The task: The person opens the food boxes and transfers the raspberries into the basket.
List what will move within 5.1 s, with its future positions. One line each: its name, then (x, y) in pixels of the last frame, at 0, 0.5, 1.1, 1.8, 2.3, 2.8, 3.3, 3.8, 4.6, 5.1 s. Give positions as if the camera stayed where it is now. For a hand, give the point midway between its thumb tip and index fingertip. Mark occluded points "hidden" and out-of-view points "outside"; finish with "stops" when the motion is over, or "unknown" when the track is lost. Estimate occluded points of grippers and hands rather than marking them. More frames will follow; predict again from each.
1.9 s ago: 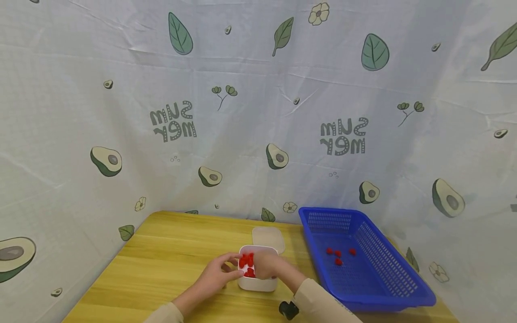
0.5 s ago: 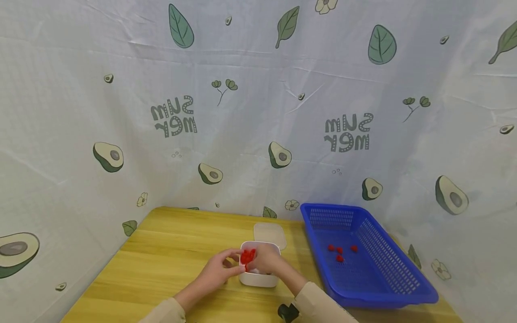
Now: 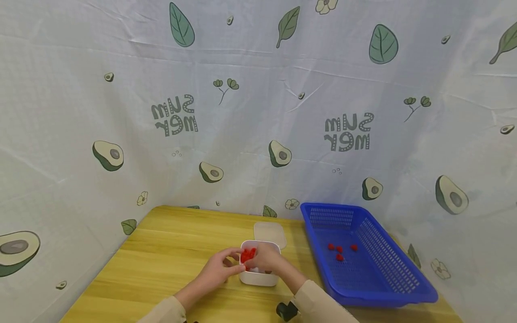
red raspberry: hidden hidden hidden hidden (256, 260) (270, 245) (296, 233) (316, 231) (331, 242) (333, 258)
right hand: (255, 263) (256, 267) (259, 270) (260, 270) (266, 264) (281, 250) (308, 237) (328, 235) (348, 247) (343, 244)

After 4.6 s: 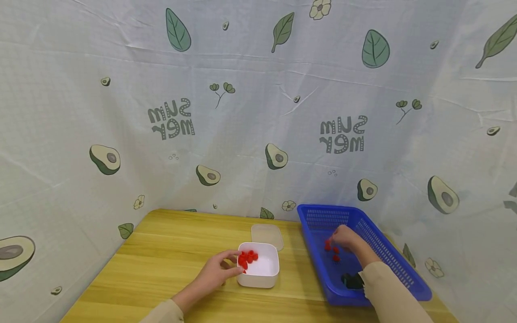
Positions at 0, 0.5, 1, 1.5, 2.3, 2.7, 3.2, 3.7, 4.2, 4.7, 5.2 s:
red raspberry: (328, 242) (329, 258) stops
right hand: (344, 247) (340, 244) (311, 232) (287, 239) (264, 255) (258, 267) (257, 276) stops

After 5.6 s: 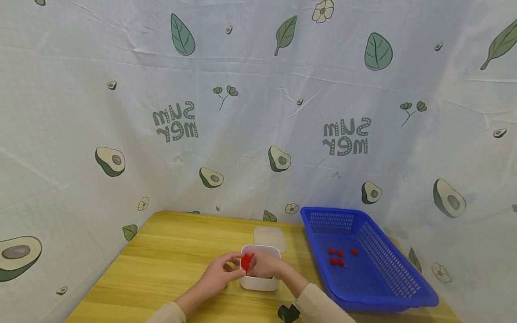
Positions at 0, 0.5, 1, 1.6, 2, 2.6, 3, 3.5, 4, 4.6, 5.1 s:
red raspberry: hidden hidden (256, 261) (278, 243) (295, 237) (316, 236) (329, 238) (346, 246) (351, 251) hidden hidden
right hand: (257, 279) (258, 274) (265, 264) (287, 245) (304, 239) (326, 237) (340, 241) (360, 251) (367, 250) (346, 242) (313, 234)

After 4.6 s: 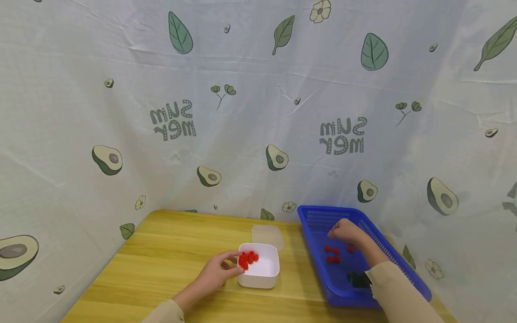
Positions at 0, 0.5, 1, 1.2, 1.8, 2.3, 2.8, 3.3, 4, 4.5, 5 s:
right hand: (342, 240) (310, 232) (288, 240) (282, 242) (266, 253) (261, 257) (258, 263) (257, 269) (253, 269) (253, 271) (258, 271)

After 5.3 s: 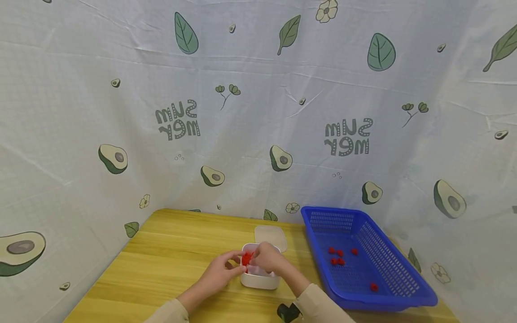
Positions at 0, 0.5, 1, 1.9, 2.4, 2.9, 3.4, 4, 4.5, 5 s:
red raspberry: hidden (259, 259) (264, 241) (297, 223) (314, 220) (326, 229) (333, 239) (339, 273) stops
right hand: (260, 268) (264, 260) (273, 247) (310, 227) (328, 227) (339, 235) (350, 244) (351, 249) (336, 242) (319, 231)

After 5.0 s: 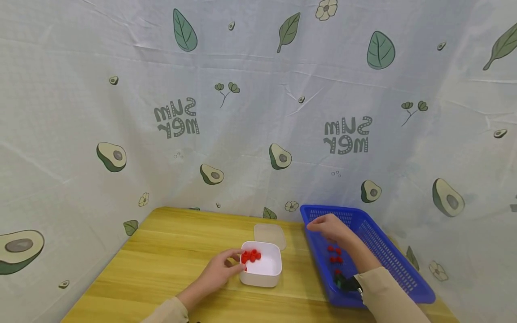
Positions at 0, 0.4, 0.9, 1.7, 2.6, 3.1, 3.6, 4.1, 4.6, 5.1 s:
right hand: (318, 230) (304, 232) (285, 240) (266, 251) (256, 266) (257, 272) stops

